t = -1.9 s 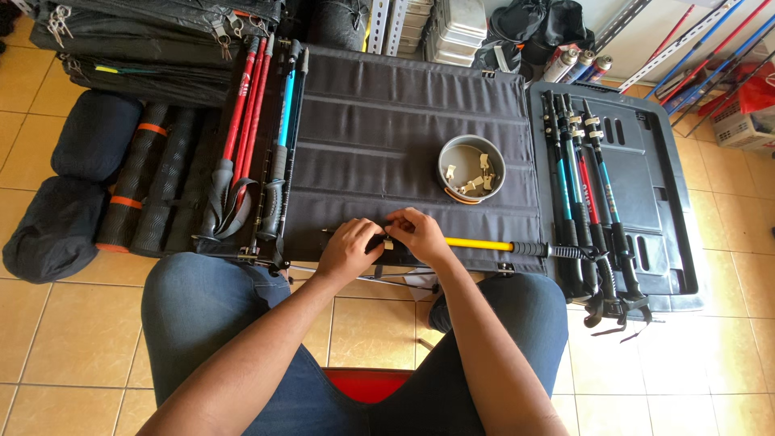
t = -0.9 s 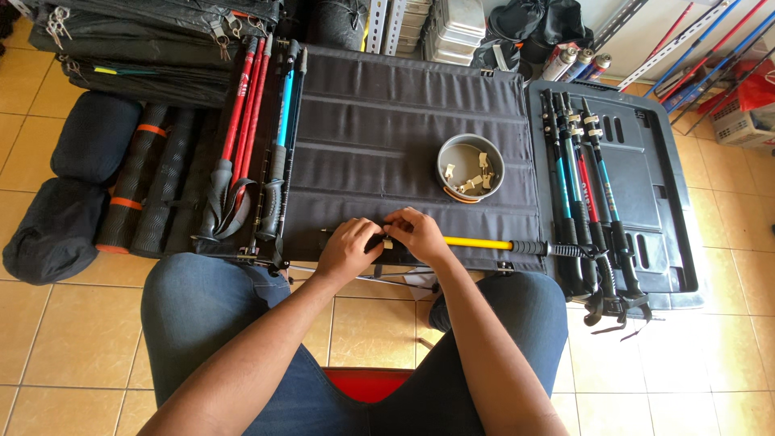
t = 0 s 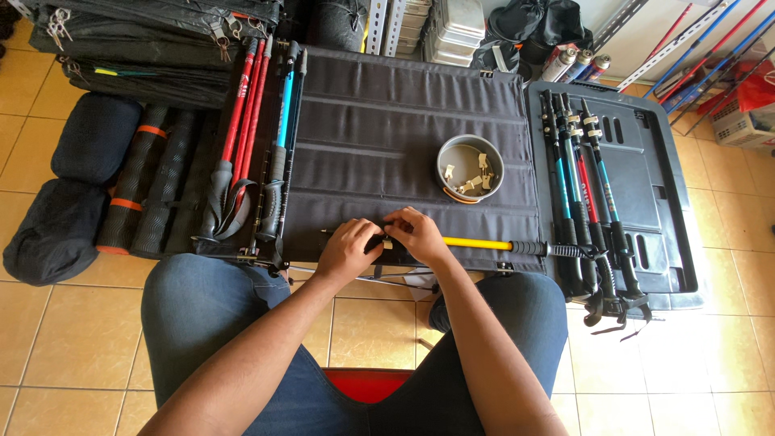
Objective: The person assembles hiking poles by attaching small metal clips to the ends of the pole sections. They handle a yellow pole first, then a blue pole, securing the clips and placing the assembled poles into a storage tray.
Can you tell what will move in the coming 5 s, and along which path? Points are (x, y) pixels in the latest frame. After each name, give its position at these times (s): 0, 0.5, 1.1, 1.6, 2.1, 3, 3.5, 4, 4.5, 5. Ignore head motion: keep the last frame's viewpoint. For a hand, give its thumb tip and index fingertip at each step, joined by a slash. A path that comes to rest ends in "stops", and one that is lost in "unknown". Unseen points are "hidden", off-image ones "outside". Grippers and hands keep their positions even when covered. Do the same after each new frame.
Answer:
small metal clip: (387, 245) (387, 245) (387, 243) (387, 244) (387, 244) (387, 244) (387, 242) (389, 226) stops
left hand: (387, 243)/(380, 235) (388, 243)/(380, 234) (388, 242)/(380, 234) (388, 242)/(380, 235) (388, 243)/(380, 234) (388, 243)/(379, 234) (387, 242)/(380, 234) (383, 240)/(385, 218) (375, 232)/(377, 224) (376, 233)/(377, 225)

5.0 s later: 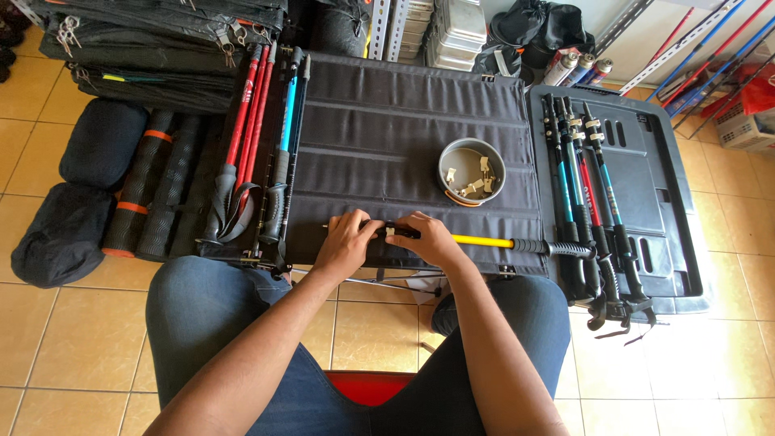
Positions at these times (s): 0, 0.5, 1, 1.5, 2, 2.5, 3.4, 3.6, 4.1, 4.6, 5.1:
right hand: (387, 239)/(395, 225) (384, 252)/(395, 231) (383, 250)/(395, 232) (385, 244)/(394, 229) (392, 242)/(396, 227) (396, 245)/(396, 232) (494, 176)/(491, 170) (491, 174)/(485, 170) (496, 177)/(490, 173) (482, 190)/(486, 179) (480, 189)/(484, 173)

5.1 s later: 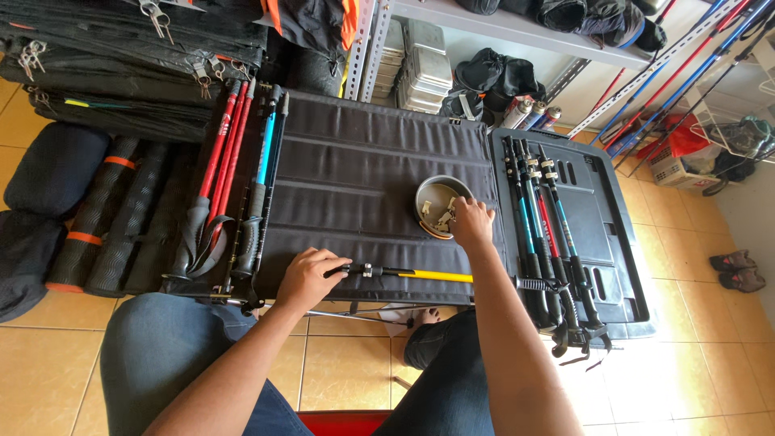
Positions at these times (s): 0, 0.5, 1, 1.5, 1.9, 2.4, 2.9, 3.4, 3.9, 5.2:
small metal clip: hidden (391, 236) (362, 262) (353, 265) (344, 260) (345, 260) (344, 259) (345, 264) stops
right hand: (452, 223)/(455, 208) (384, 243)/(388, 222) (355, 267)/(356, 259) (349, 266)/(352, 264) (345, 269)/(344, 266) (345, 267)/(347, 266) (343, 264)/(356, 274) (338, 272)/(342, 279) (345, 272)/(345, 277) (445, 219)/(446, 219)

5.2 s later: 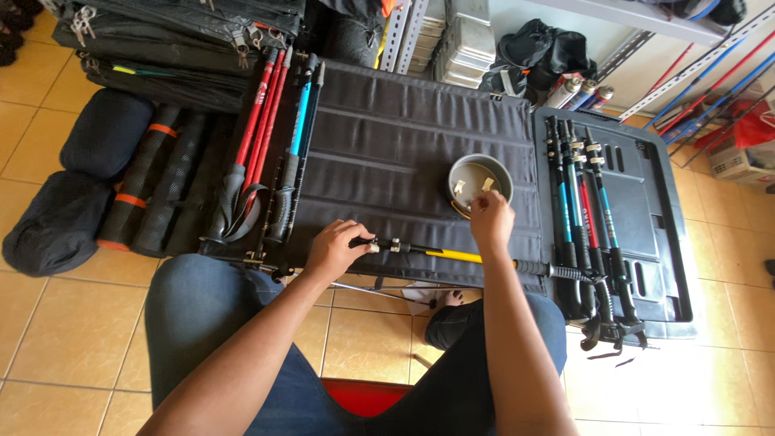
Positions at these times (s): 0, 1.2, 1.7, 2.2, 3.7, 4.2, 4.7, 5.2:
right hand: (477, 201)/(479, 200) (392, 223)/(395, 211) (381, 233)/(378, 226) (379, 233)/(375, 230) stops

